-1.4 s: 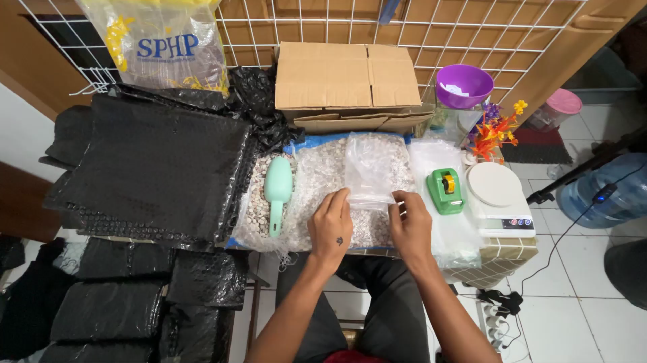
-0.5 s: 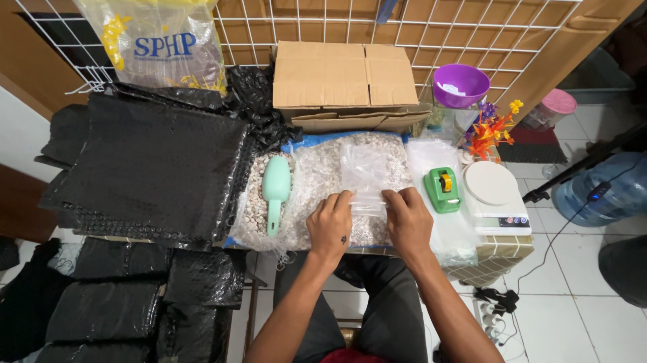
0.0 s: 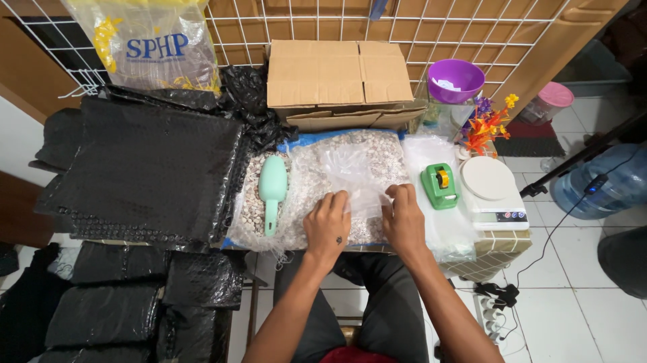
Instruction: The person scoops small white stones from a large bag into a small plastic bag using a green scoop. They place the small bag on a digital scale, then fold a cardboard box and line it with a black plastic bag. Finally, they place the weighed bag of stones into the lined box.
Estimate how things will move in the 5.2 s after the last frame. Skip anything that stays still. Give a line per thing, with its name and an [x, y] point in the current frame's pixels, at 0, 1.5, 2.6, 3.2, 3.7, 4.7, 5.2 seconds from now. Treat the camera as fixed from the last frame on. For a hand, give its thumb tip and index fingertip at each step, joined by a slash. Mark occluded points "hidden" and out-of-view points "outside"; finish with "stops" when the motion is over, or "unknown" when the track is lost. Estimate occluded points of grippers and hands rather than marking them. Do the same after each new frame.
small clear plastic bag: [356, 182] [352, 177] [350, 177] [349, 173] [354, 168] [363, 171] [363, 166]
left hand: [346, 205]/[346, 198] [336, 201]/[335, 194] [334, 202]/[336, 195] [327, 203]/[333, 188] [342, 205]/[345, 206] [345, 207]/[352, 208] [348, 207]/[355, 210]
right hand: [387, 201]/[389, 193] [375, 208]/[381, 203] [374, 207]/[377, 202] [368, 213]/[376, 181] [343, 192]/[351, 190] [355, 189]/[358, 190] [357, 184]/[358, 166]

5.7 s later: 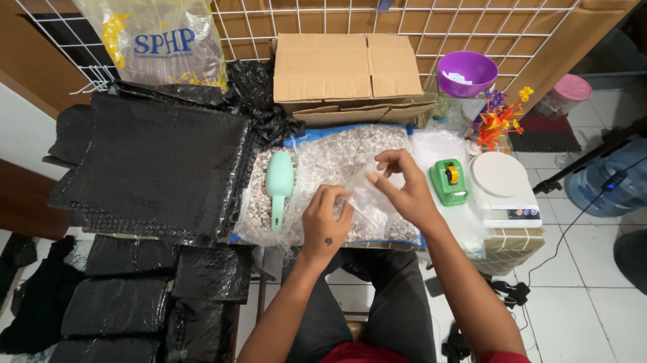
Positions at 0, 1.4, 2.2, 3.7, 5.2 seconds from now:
small clear plastic bag: [372, 195] [366, 179] [371, 194] [369, 181] [369, 175]
left hand: [347, 197]/[346, 196] [344, 209]/[347, 200] [356, 195]/[350, 184] [361, 207]/[359, 205] [346, 202]/[349, 193]
right hand: [367, 177]/[377, 157] [393, 204]/[390, 192] [402, 202]/[399, 187] [388, 201]/[397, 204] [391, 206]/[390, 201]

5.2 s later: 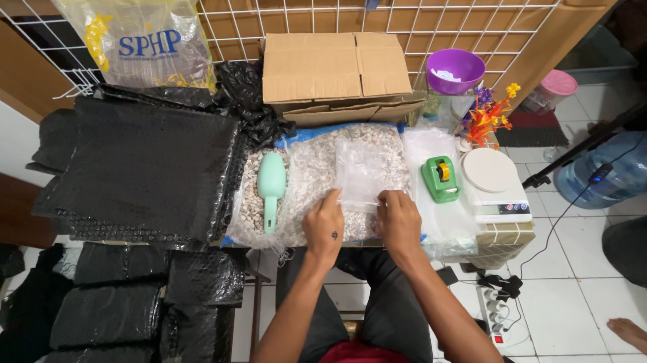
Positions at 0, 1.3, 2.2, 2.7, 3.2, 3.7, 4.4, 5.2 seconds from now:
small clear plastic bag: [360, 173] [356, 175] [356, 174] [358, 180] [360, 179] [367, 188] [371, 184] [373, 187]
left hand: [337, 201]/[341, 192] [333, 198]/[335, 182] [335, 201]/[336, 185] [338, 200]/[336, 194] [346, 205]/[344, 187] [340, 189]/[328, 178] [344, 184]/[340, 182] [335, 183]/[334, 176]
right hand: [383, 204]/[381, 200] [381, 200]/[379, 192] [381, 200]/[377, 186] [380, 202]/[386, 200] [387, 199]/[385, 193] [397, 196]/[399, 187] [377, 213]/[382, 197] [390, 219]/[387, 198]

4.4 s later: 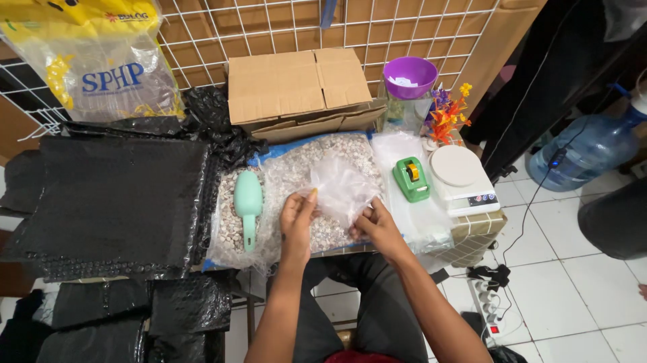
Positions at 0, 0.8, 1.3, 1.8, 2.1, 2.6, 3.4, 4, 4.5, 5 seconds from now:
small clear plastic bag: [343, 191] [345, 194] [343, 194] [346, 197] [342, 202] [335, 216] [343, 218] [349, 209] [352, 201] [358, 200]
left hand: [315, 194]/[312, 193] [307, 194]/[307, 187] [310, 203]/[304, 191] [311, 199]/[307, 188] [311, 197]/[303, 184] [321, 190]/[319, 187] [325, 189]/[325, 183] [334, 204]/[325, 186] [325, 192]/[312, 170] [335, 208]/[330, 180]
right hand: [352, 218]/[355, 203] [365, 223]/[360, 203] [367, 217]/[363, 208] [371, 219]/[366, 209] [371, 220]/[366, 212] [364, 220]/[360, 199] [372, 204]/[369, 198] [380, 198]/[376, 191] [372, 202]/[370, 192] [382, 198]/[385, 181]

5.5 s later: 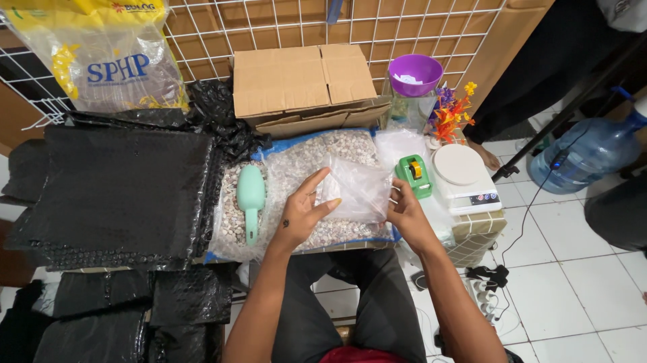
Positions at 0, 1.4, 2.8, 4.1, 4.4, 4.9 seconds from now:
small clear plastic bag: [357, 190] [355, 192] [366, 190] [350, 184] [348, 185] [344, 185]
left hand: [334, 203]/[326, 170] [336, 199]/[325, 177] [353, 209]/[353, 199] [329, 201]/[330, 197] [327, 205]/[330, 195] [321, 205]/[324, 192]
right hand: [376, 207]/[382, 179] [379, 222]/[377, 198] [385, 195]/[392, 196] [373, 204]/[378, 200] [371, 204]/[374, 200] [350, 211]/[366, 187]

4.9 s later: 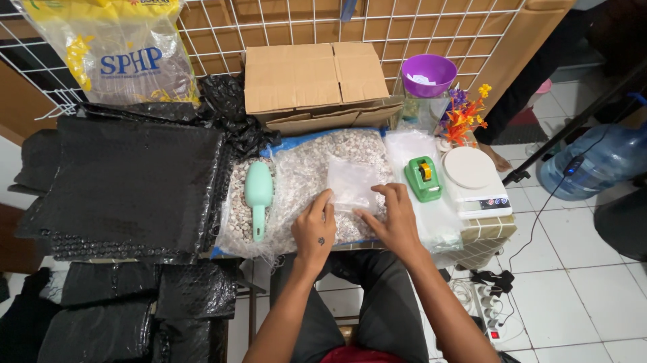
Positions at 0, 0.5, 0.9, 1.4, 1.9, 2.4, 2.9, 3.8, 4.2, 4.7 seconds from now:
small clear plastic bag: [352, 185] [351, 182] [347, 183] [342, 182] [346, 185] [348, 192] [346, 192] [241, 172] [237, 163] [232, 153]
mint green plastic scoop: [259, 194] [259, 194] [259, 194] [259, 194] [259, 194] [259, 194] [259, 194] [259, 194] [261, 189] [255, 180]
left hand: [328, 204]/[331, 191] [328, 203]/[333, 191] [328, 205]/[327, 195] [314, 202]/[318, 195] [336, 214]/[349, 210] [330, 215]/[339, 191] [329, 207]/[335, 195] [218, 181]/[234, 177] [218, 176]/[218, 153] [212, 170]/[203, 141]
right hand: [357, 211]/[375, 188] [355, 198]/[352, 194] [357, 209]/[355, 185] [362, 206]/[356, 213] [367, 199]/[357, 188] [369, 210]/[358, 201] [367, 211]/[356, 197] [259, 228]/[256, 218] [250, 220]/[260, 219] [245, 217]/[246, 183]

